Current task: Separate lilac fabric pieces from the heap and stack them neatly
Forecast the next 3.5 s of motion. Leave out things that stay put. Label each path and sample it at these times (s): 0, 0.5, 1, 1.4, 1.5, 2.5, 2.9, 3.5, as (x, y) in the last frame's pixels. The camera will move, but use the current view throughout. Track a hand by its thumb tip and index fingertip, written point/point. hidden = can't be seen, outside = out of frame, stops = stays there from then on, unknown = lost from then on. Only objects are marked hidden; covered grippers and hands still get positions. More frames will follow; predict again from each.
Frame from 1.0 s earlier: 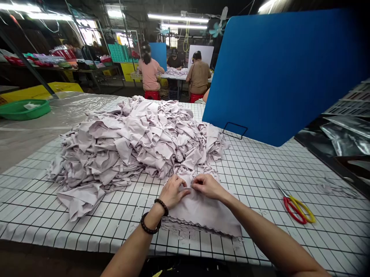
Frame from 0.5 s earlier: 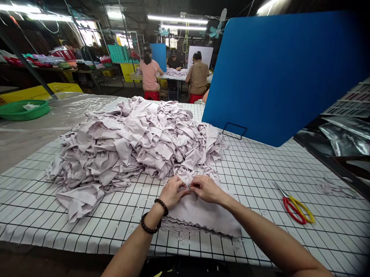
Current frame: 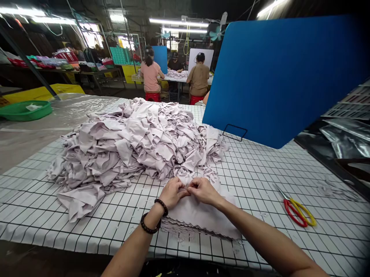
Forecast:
lilac fabric piece: hidden hidden (194, 158) (206, 154) (208, 157) (205, 149) (201, 148) (198, 151)
left hand: (190, 192)/(185, 192) (189, 189)/(186, 182) (185, 179)/(185, 175) (205, 154)/(204, 153) (204, 153)/(205, 153) (191, 136)/(198, 136) (187, 133)/(196, 133) (189, 132)/(193, 133)
right hand: (191, 188)/(191, 192) (198, 170)/(196, 171) (197, 154)/(197, 156) (208, 142)/(208, 145) (209, 142)/(208, 146) (224, 136)/(225, 137) (222, 140)/(224, 138) (212, 145)/(211, 144)

